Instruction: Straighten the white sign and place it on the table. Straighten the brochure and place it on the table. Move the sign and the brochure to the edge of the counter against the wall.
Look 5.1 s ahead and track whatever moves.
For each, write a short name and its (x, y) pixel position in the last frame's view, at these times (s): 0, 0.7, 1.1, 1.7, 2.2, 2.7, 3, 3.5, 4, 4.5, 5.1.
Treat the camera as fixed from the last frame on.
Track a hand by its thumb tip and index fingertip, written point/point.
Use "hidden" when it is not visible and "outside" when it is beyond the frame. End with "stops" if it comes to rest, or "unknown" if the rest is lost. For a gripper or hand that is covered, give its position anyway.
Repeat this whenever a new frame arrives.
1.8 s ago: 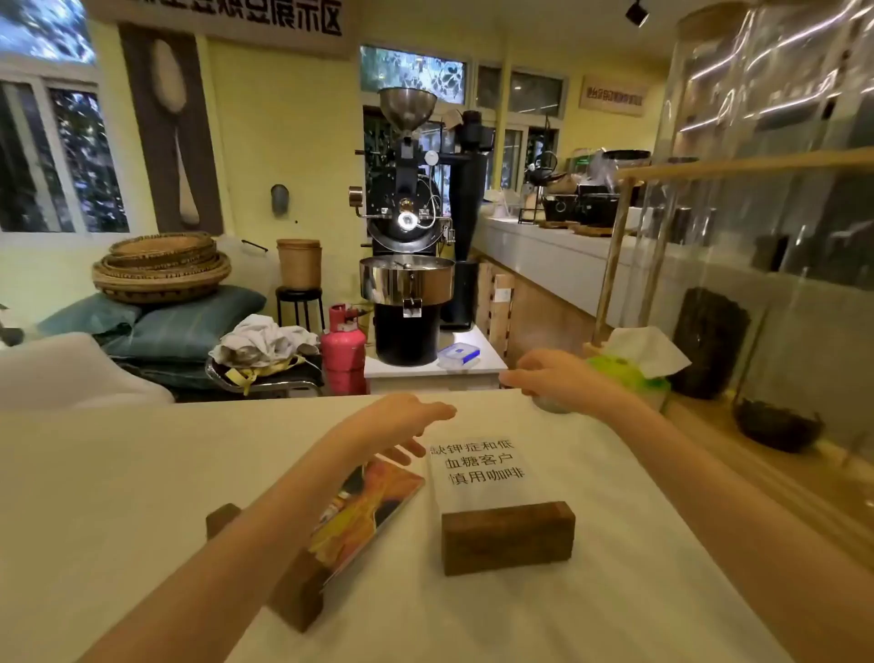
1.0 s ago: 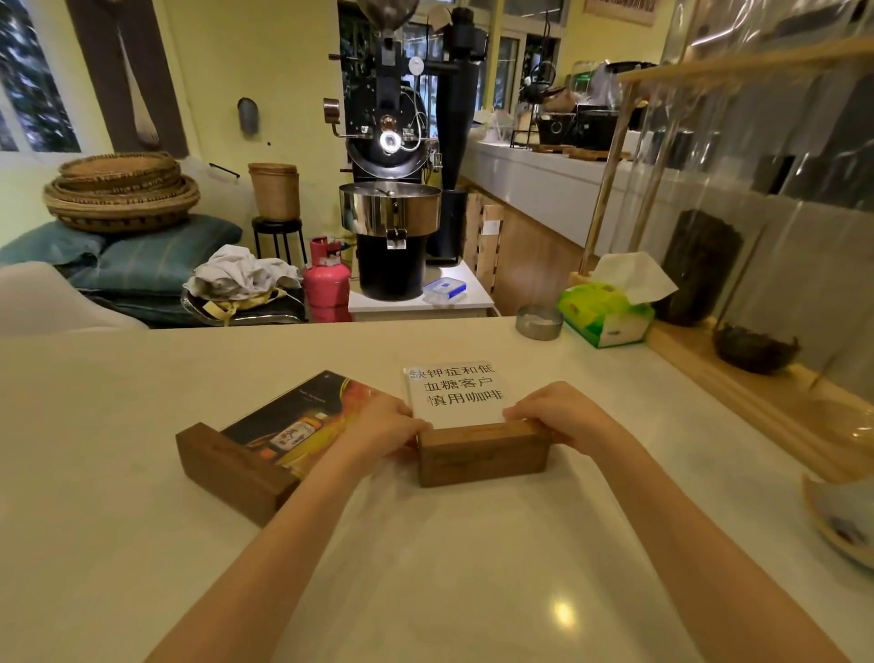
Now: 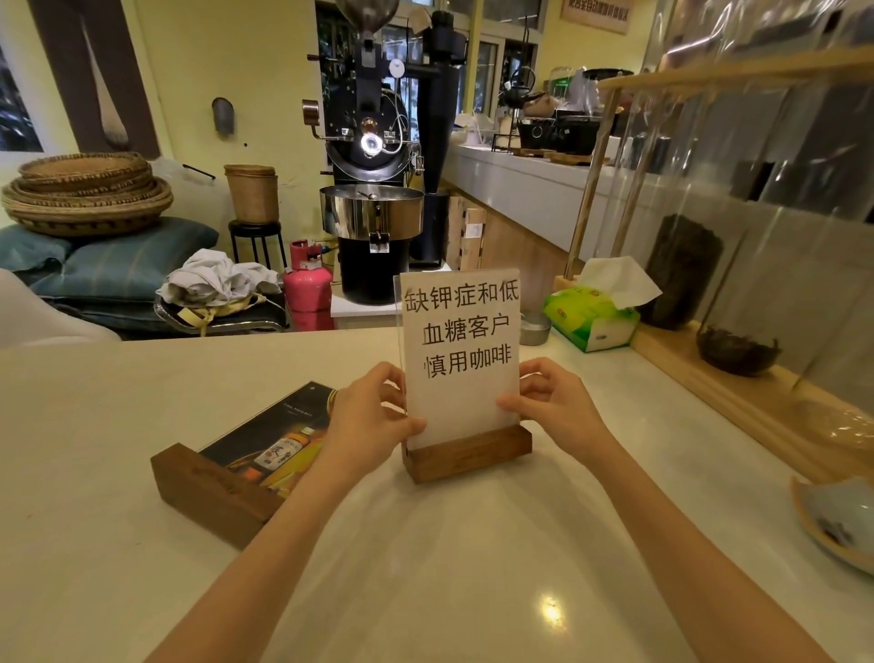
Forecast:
white sign with Chinese text on wooden base: (462, 373) (481, 390) (483, 391) (481, 385) (481, 385) (481, 385) (481, 385) (481, 385) (481, 385) (492, 391) (597, 384)
black and orange brochure on wooden base: (259, 457) (259, 457) (259, 457) (256, 464) (256, 460) (254, 414) (277, 414) (278, 429) (298, 423) (316, 418) (455, 374)
left hand: (427, 423)/(409, 393) (433, 445)/(420, 423) (409, 416)/(405, 388) (263, 424)/(254, 416) (261, 435)/(252, 422) (272, 411)/(270, 377) (292, 410)/(291, 377) (280, 425)/(287, 392) (319, 477)/(263, 362) (339, 469)/(278, 360) (450, 429)/(407, 335)
right hand: (497, 397)/(508, 375) (509, 416)/(507, 381) (488, 431)/(508, 444) (322, 470)/(321, 493) (295, 475)/(311, 468) (313, 449)/(326, 428) (339, 460)/(348, 437) (341, 477)/(349, 449) (520, 439)/(536, 407) (519, 431)/(506, 389) (617, 430)/(606, 393)

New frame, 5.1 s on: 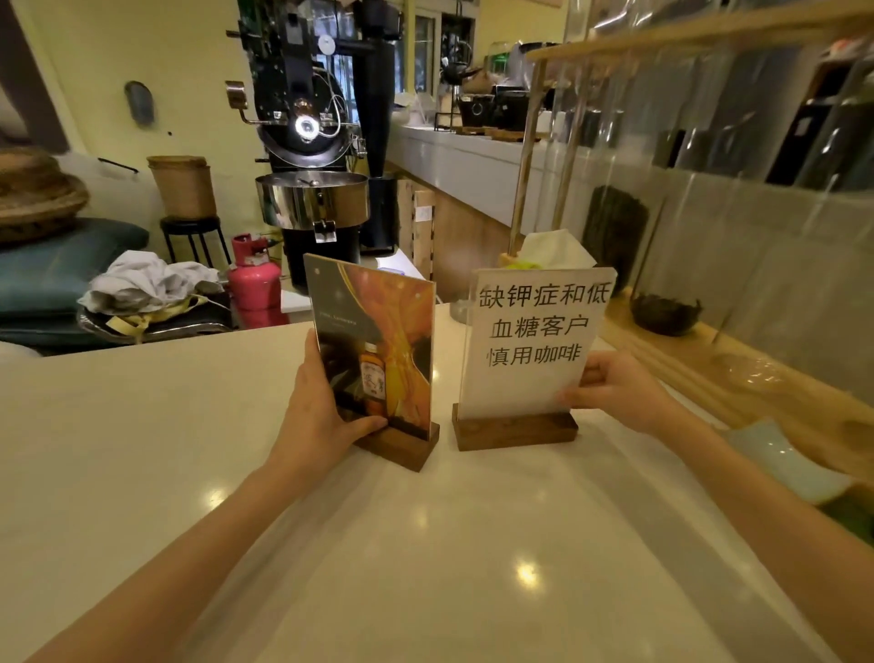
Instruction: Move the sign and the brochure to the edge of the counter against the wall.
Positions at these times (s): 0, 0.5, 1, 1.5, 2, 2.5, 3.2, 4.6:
white sign with Chinese text on wooden base: (530, 357) (642, 343) (685, 333) (709, 332) stops
black and orange brochure on wooden base: (378, 361) (492, 325) (562, 304) (595, 296) (601, 294) (602, 295) (612, 287) (626, 286)
left hand: (392, 416)/(338, 325) (496, 378)/(457, 296) (554, 351)/(524, 272) (583, 339)/(559, 263) (590, 337)/(569, 269) (586, 334)/(584, 335) (597, 339)/(590, 339) (640, 365)/(641, 367)
right hand: (554, 399)/(542, 365) (657, 395)/(657, 360) (697, 385)/(704, 360) (718, 384)/(730, 363) (720, 374)/(734, 345) (665, 215)/(669, 202) (643, 233)/(652, 250) (690, 259)/(705, 259)

